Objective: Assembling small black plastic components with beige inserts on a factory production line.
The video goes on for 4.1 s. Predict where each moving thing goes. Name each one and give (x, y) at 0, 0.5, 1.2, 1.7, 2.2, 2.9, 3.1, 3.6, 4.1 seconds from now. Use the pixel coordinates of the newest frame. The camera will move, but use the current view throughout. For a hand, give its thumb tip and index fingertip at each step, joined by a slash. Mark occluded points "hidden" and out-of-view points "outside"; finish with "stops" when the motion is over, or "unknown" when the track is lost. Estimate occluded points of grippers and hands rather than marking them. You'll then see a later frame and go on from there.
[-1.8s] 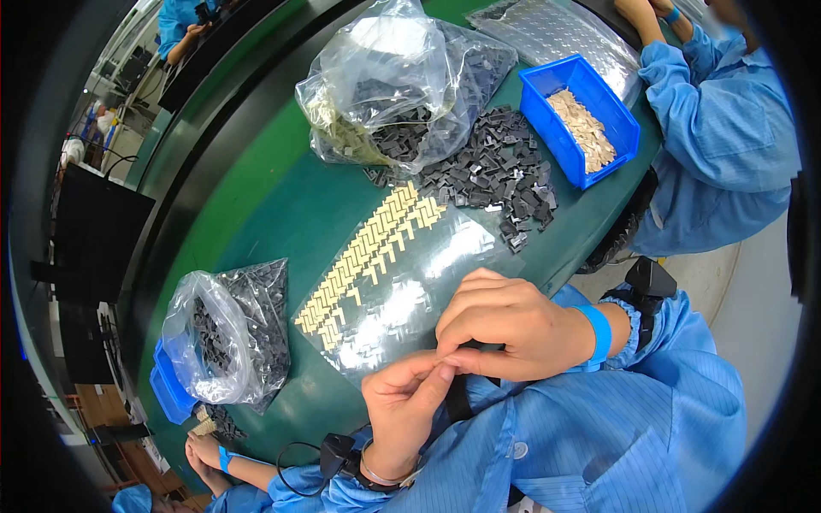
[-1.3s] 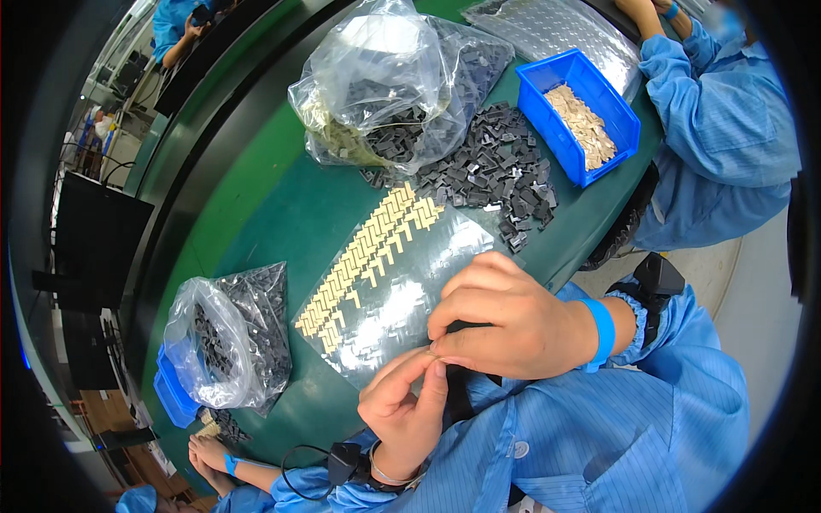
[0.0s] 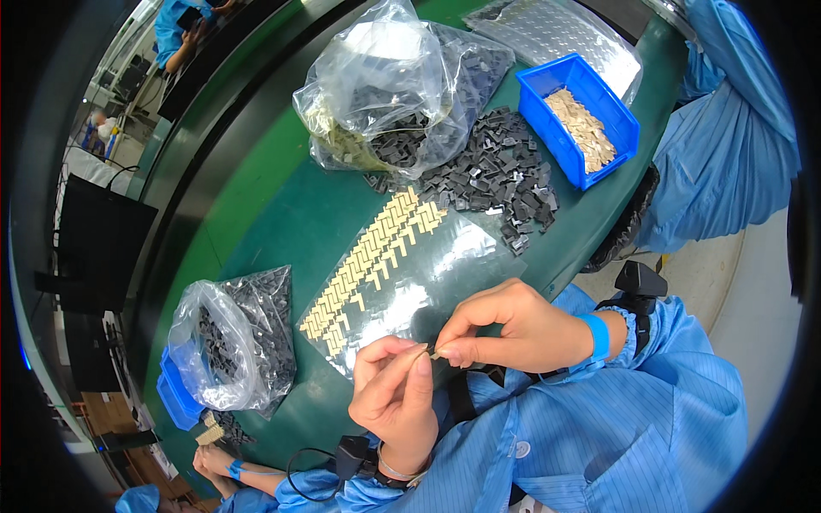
small beige-backed adhesive insert: (430, 350) (434, 349) (394, 333) (442, 326) (493, 315) (506, 209) (505, 211) (458, 338) (451, 314)
beige backing paper scrap: (436, 355) (439, 356) (597, 118) hidden hidden hidden hidden hidden hidden
small black plastic component: hidden hidden hidden hidden hidden hidden (429, 211) (454, 321) (436, 321)
left hand: (426, 358)/(423, 346) (438, 362)/(433, 346) (394, 343)/(392, 330) (447, 314)/(454, 305) (472, 343)/(495, 328) (442, 215)/(432, 205) (435, 214)/(431, 210) (439, 324)/(451, 302) (429, 335)/(423, 298)
right hand: (453, 354)/(446, 348) (450, 360)/(441, 353) (612, 120)/(606, 119) (575, 154)/(578, 151) (505, 312)/(498, 314) (522, 221)/(523, 216) (517, 228)/(516, 213) (479, 337)/(465, 321) (473, 331)/(470, 317)

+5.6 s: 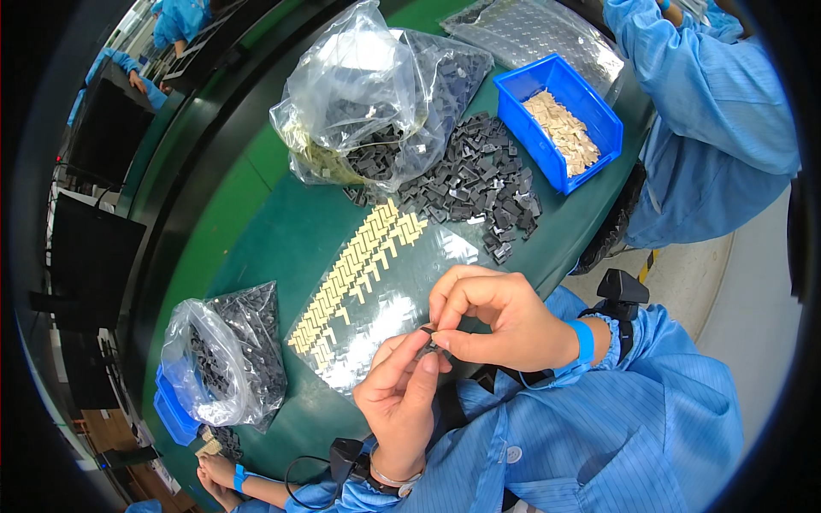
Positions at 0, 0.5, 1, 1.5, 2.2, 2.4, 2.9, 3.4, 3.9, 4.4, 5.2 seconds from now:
small black plastic component: (428, 345) (429, 346) (429, 346) (429, 345) (422, 345) (429, 351) (425, 350) (420, 350) (420, 349) (356, 372) hidden
left hand: (432, 362)/(424, 330) (432, 361)/(424, 331) (428, 362)/(426, 334) (422, 358)/(420, 334) (426, 360)/(408, 325) (434, 364)/(403, 321) (439, 358)/(406, 319) (407, 359)/(415, 329) (404, 364)/(410, 338) (337, 389)/(336, 367) (357, 337)/(312, 296)

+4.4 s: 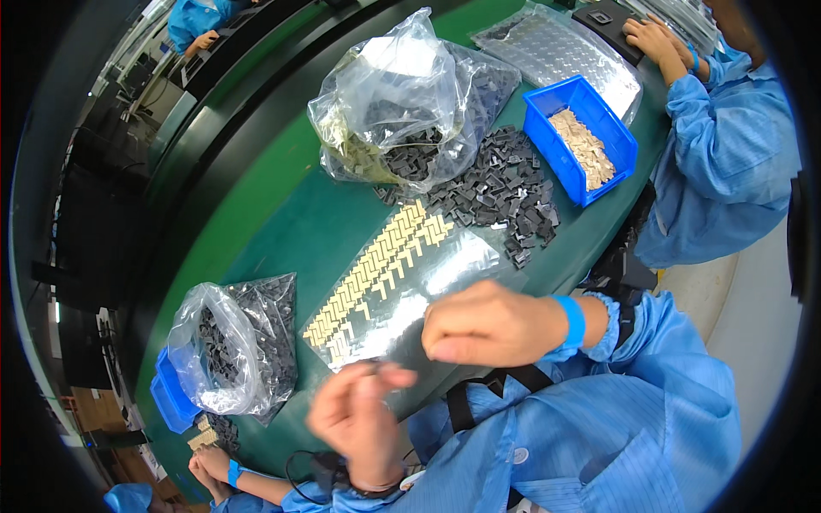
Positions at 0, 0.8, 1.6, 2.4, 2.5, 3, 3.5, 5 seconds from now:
small beige-backed adhesive insert: hidden hidden hidden hidden hidden (407, 332) (425, 373) (437, 357)
left hand: (357, 383)/(357, 361) (371, 337)/(331, 293) (368, 332)/(342, 301) (379, 323)/(355, 292) (385, 319)/(355, 288) (419, 355)/(427, 325) (426, 394)/(444, 369) (434, 372)/(444, 358)
right hand: (435, 350)/(449, 343) (386, 330)/(385, 314) (370, 322)/(359, 304) (368, 302)/(355, 303) (367, 294)/(358, 294) (429, 337)/(411, 338) (455, 399)/(434, 378) (459, 360)/(452, 353)

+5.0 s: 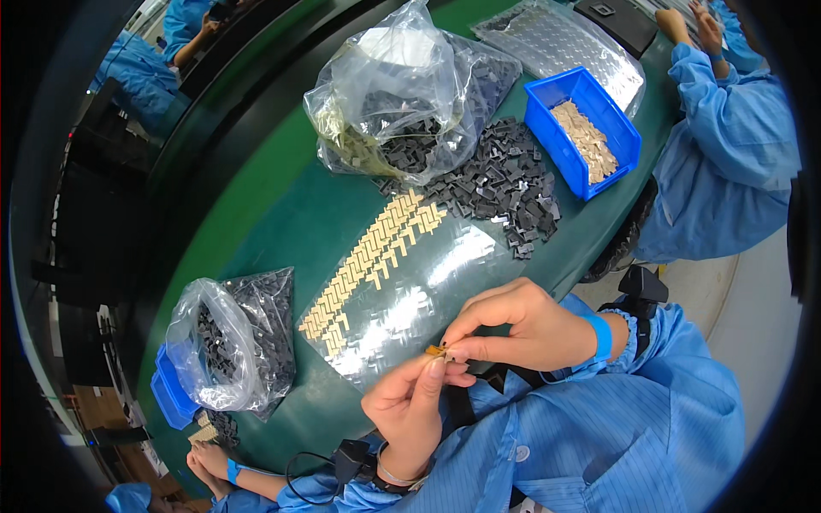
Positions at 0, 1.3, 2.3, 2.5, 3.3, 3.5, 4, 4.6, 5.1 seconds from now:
small beige-backed adhesive insert: (436, 350) (396, 343) (487, 344) (488, 325) (494, 257) (493, 245) (449, 331) (445, 331) (442, 330)
beige backing paper scrap: (448, 357) (539, 199) hidden hidden hidden hidden hidden hidden hidden
small black plastic component: hidden hidden hidden hidden (381, 186) (394, 216) (454, 345) (465, 379) (437, 343)
left hand: (433, 365)/(444, 351) (392, 355)/(395, 339) (461, 365)/(481, 367) (466, 339)/(470, 324) (379, 196)/(375, 179) (380, 217)/(383, 194) (437, 352)/(446, 319) (467, 387)/(456, 330) (434, 360)/(420, 327)
right hand: (459, 354)/(452, 346) (558, 201)/(552, 196) (499, 345)/(493, 342) (500, 327)/(501, 321) (511, 266)/(509, 257) (507, 266)/(503, 247) (461, 357)/(451, 322) (483, 387)/(449, 359) (455, 341)/(456, 336)

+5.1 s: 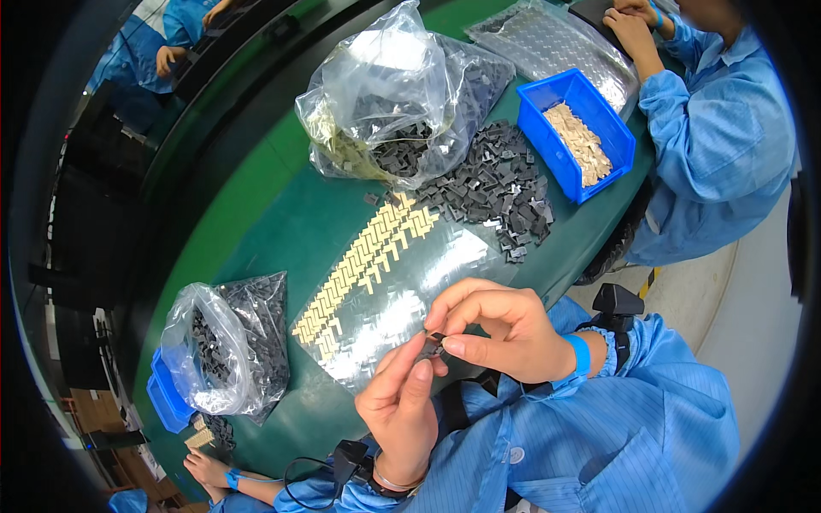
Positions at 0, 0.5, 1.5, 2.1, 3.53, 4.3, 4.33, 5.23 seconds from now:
small black plastic component: (430, 349) (431, 351) (435, 352) (431, 353) (432, 357) (414, 365) (406, 372) hidden
left hand: (426, 366)/(412, 332) (432, 368)/(419, 340) (439, 369)/(428, 341) (424, 367)/(420, 346) (418, 370)/(424, 341) (395, 373)/(404, 353) (376, 384)/(379, 362) (348, 359)/(302, 316)
right hand: (448, 347)/(449, 341) (445, 350)/(451, 347) (447, 354)/(458, 352) (441, 356)/(451, 344) (439, 363)/(444, 350) (422, 379)/(428, 349) (421, 380)/(425, 351) (354, 354)/(336, 338)

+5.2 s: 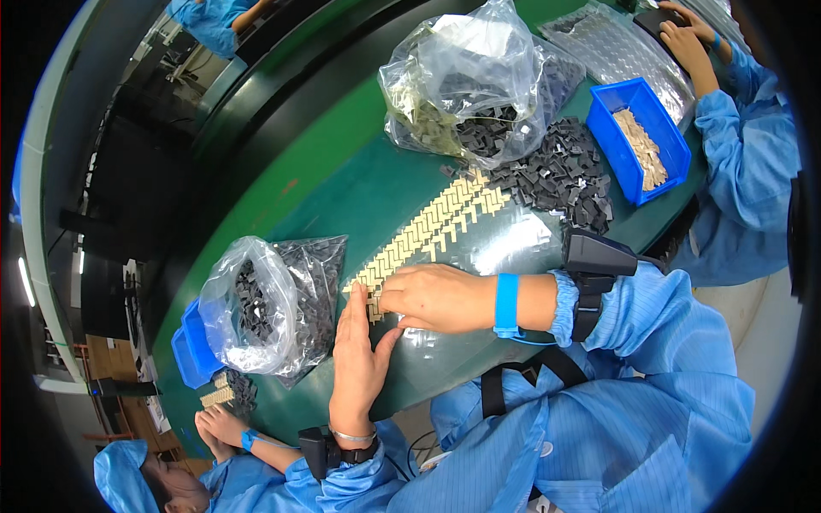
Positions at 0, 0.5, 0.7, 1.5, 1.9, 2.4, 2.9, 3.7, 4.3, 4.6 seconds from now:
small beige-backed adhesive insert: hidden hidden hidden hidden (464, 362) (492, 363) (484, 347) (478, 334) stops
left hand: (394, 331)/(357, 281) (390, 325)/(353, 275) (389, 324)/(352, 276) (390, 332)/(360, 284) (411, 371)/(449, 354) (482, 373)/(495, 366) (485, 359)/(485, 348) (475, 349)/(482, 335) (473, 348)/(466, 335) (476, 348)/(469, 332)
right hand: (403, 326)/(388, 307) (389, 319)/(372, 305) (387, 314)/(375, 306) (383, 299)/(378, 292) (492, 365)/(483, 356) (515, 380)/(508, 373) (502, 357)/(507, 347) (504, 341)/(494, 333) (494, 343)/(480, 342) (492, 342)/(478, 340)

